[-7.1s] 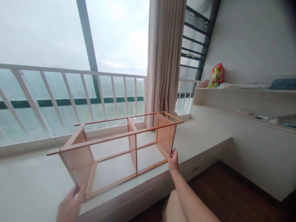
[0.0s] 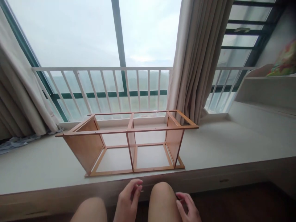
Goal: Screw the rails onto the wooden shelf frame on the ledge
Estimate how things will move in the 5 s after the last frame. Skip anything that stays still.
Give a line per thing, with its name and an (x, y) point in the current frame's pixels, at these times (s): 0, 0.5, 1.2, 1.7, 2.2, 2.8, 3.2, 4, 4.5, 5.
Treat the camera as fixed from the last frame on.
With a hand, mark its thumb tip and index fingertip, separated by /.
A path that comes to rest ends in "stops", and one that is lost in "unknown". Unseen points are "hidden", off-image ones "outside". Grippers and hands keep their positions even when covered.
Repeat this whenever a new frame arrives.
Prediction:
silver hex key: hidden hidden hidden hidden hidden (46, 123) (46, 123) (46, 123) (57, 120) (71, 116)
small metal screw: (142, 191) hidden hidden hidden (199, 189) (162, 126) (161, 126) stops
left hand: (141, 188)/(142, 185) (179, 183)/(182, 179) (188, 181)/(194, 178) (181, 141)/(174, 141) (176, 138)/(172, 141) (162, 141)/(159, 144) (155, 136)/(159, 128) (93, 125)/(96, 124) (50, 127)/(47, 128) (61, 113)/(67, 115)
right hand: (177, 202)/(175, 197) (178, 193)/(177, 192) (189, 187)/(186, 185) unknown

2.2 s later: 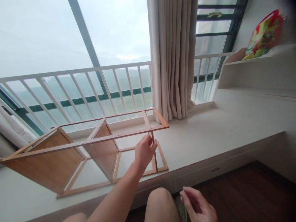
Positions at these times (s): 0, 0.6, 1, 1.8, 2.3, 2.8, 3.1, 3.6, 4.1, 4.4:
silver hex key: hidden outside outside outside outside (7, 140) (108, 182) (145, 197) (134, 155) (126, 128)
small metal screw: (181, 197) (131, 132) (131, 132) stops
left hand: (154, 140)/(150, 145) (134, 149)/(132, 153) (125, 145)/(130, 134) (31, 149)/(40, 146) outside outside/(1, 140) (105, 193)/(109, 195) (144, 200)/(148, 205) (135, 166)/(140, 164) (133, 156)/(134, 151)
right hand: (183, 197)/(184, 191) (133, 128)/(130, 129) (132, 131)/(130, 134) (136, 143)/(132, 129) unknown

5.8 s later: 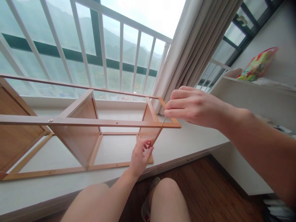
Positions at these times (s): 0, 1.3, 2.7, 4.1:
left hand: (151, 148)/(150, 143) (137, 150)/(139, 147) (143, 151)/(145, 149) (144, 152)/(146, 151)
right hand: (169, 118)/(173, 120) (173, 110)/(170, 116) (170, 112)/(172, 116) (172, 113)/(170, 120)

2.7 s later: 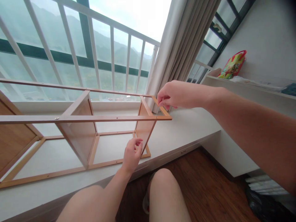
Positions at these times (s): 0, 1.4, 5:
left hand: (141, 144)/(142, 142) (142, 145)/(143, 145) (151, 195)/(150, 196)

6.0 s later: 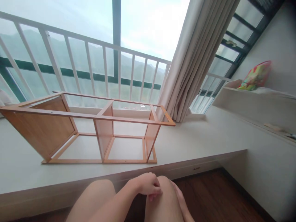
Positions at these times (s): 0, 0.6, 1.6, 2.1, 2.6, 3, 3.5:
left hand: (160, 194)/(155, 198) (160, 197)/(157, 202) (153, 188)/(151, 194) (155, 189)/(152, 194) (157, 190)/(154, 194) stops
right hand: (174, 181)/(168, 181) (175, 115)/(169, 111) (163, 115)/(170, 117) (169, 114)/(170, 118) (168, 114)/(170, 119) (166, 113)/(167, 119) (164, 116)/(170, 118)

